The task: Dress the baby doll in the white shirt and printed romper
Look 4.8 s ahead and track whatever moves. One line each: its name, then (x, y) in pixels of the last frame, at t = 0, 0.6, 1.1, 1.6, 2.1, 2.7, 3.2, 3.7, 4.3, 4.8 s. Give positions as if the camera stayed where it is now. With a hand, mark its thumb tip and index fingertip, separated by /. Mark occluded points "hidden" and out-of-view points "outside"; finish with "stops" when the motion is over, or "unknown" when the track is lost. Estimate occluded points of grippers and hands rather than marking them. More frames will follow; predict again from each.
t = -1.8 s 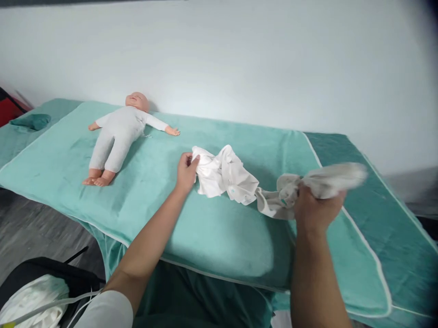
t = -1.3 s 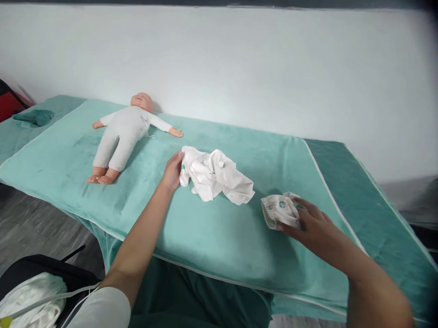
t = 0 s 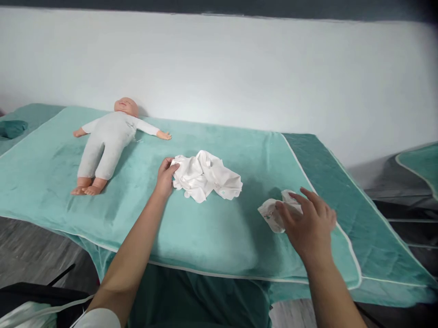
white baby shirt with printed sleeves: (205, 177) (183, 175) (187, 168) (189, 169) (194, 163) (194, 185) (195, 174) (193, 167) stops
printed romper: (281, 211) (291, 215) stops
left hand: (181, 163)/(177, 162) (171, 156)/(162, 151) (168, 148)/(170, 139) (145, 146)/(150, 138) (128, 140)/(131, 128) (180, 170)/(185, 168) (184, 153)/(177, 139) (181, 149)/(174, 136) (181, 150)/(185, 143) (184, 145)/(180, 136)
right hand: (277, 202)/(285, 194) (194, 154)/(187, 154) (195, 138)/(183, 133) (231, 142)/(223, 136) (257, 144)/(249, 141) (200, 171)/(200, 165) (200, 159)/(210, 145) (200, 152)/(208, 140) stops

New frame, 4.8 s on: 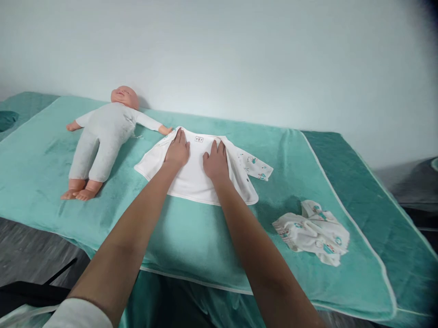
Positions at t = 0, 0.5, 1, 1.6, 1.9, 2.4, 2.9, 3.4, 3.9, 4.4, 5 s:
left hand: (188, 143)/(184, 132) (189, 145)/(183, 136) (189, 145)/(181, 134) (188, 146)/(181, 137) (188, 147)/(181, 138) (188, 149)/(181, 141) (185, 153)/(178, 143) (190, 154)/(187, 146) (174, 180)/(181, 169) (156, 193)/(162, 187) (151, 191)/(151, 186)
right hand: (208, 153)/(215, 141) (206, 152)/(214, 143) (207, 150)/(216, 139) (207, 150)/(215, 141) (207, 150)/(215, 141) (198, 154)/(200, 144) (197, 157)/(202, 146) (197, 158)/(202, 147) (193, 201)/(192, 186) (210, 205)/(208, 202) (213, 204)/(211, 205)

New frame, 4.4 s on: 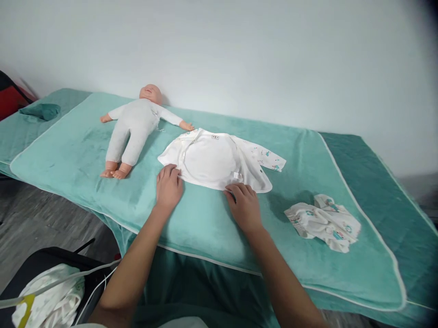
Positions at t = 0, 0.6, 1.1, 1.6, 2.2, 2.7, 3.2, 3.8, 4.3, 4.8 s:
baby doll: (138, 120) (138, 120) (138, 120) (138, 120) (138, 120) (138, 120) (138, 120) (138, 121) (159, 109) (221, 159)
left hand: (177, 178)/(181, 174) (172, 176)/(173, 172) (176, 176)/(177, 165) (177, 180)/(179, 165) (174, 179)/(175, 167) (172, 181)/(178, 172) (130, 157)/(128, 146) (126, 125)/(132, 128) (152, 122)/(152, 116) (213, 167)/(208, 154)
right hand: (226, 191)/(224, 190) (229, 191)/(226, 192) (229, 191)/(227, 191) (229, 191)/(227, 191) (229, 191)/(226, 191) (230, 192)/(226, 191) (189, 142)/(189, 137) unknown

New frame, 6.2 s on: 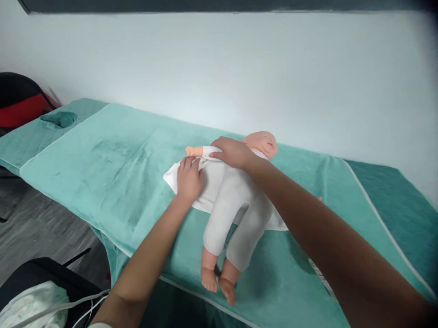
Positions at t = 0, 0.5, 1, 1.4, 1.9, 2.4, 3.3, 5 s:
baby doll: (240, 190) (243, 192) (241, 191) (239, 190) (245, 186) (238, 179) (232, 182) (235, 179)
white baby shirt with printed sleeves: (211, 187) (210, 184) (207, 184) (204, 179) (205, 174) (212, 168) (215, 174) (217, 174)
left hand: (200, 172)/(201, 161) (196, 163)/(194, 158) (190, 154)/(191, 155) (216, 170)/(215, 170) (212, 161)/(214, 161) (230, 146)/(231, 152) (192, 164)/(195, 150) (200, 199)/(206, 198)
right hand: (211, 153)/(210, 149) (214, 156)/(212, 154) (207, 160)/(211, 158) (215, 157)/(212, 155) (281, 180)/(279, 178) (261, 178)/(265, 166) (252, 180)/(255, 166) (254, 180)/(256, 166)

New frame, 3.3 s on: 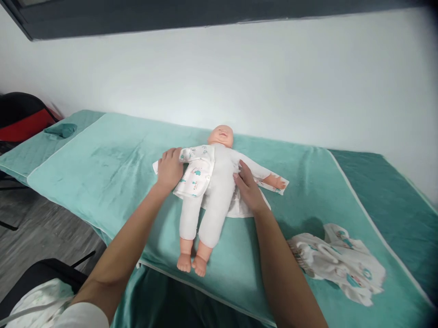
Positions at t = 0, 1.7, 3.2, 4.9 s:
baby doll: (216, 177) (218, 173) (219, 166) (198, 162)
white baby shirt with printed sleeves: (203, 171) (203, 170) (205, 163) (241, 186)
left hand: (179, 163)/(182, 150) (184, 192)/(190, 192) (257, 166)/(264, 161) (233, 155)/(236, 153)
right hand: (233, 174)/(238, 161) (235, 173)/(238, 160) (315, 174)/(321, 167) (303, 165)/(279, 173)

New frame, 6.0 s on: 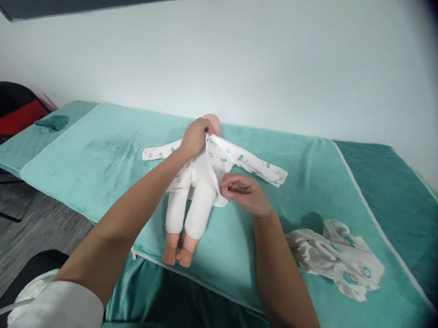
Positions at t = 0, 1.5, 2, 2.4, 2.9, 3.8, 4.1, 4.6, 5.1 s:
baby doll: (201, 170) (200, 169) (206, 156) (206, 158) (204, 159) (204, 159) (204, 159) (204, 159) hidden
white baby shirt with printed sleeves: (214, 162) (205, 163) (210, 150) stops
printed romper: (337, 258) (337, 258) (337, 258) (337, 258) (337, 258) (352, 260) (285, 229) (160, 273) (154, 242)
left hand: (204, 135)/(209, 137) (180, 158)/(184, 156) (190, 153)/(189, 146) (182, 182)/(181, 166) (175, 175)/(177, 175) (173, 194)/(176, 188) (176, 233)/(180, 229) (157, 277)/(161, 227) (119, 253)/(118, 215)
right hand: (223, 193)/(222, 187) (224, 167)/(225, 171) (228, 163)/(231, 152) (227, 187)/(234, 174) (230, 188)/(228, 197) (301, 255)/(312, 240) (282, 236)/(281, 222) (148, 256)/(162, 243) (148, 168)/(149, 184)

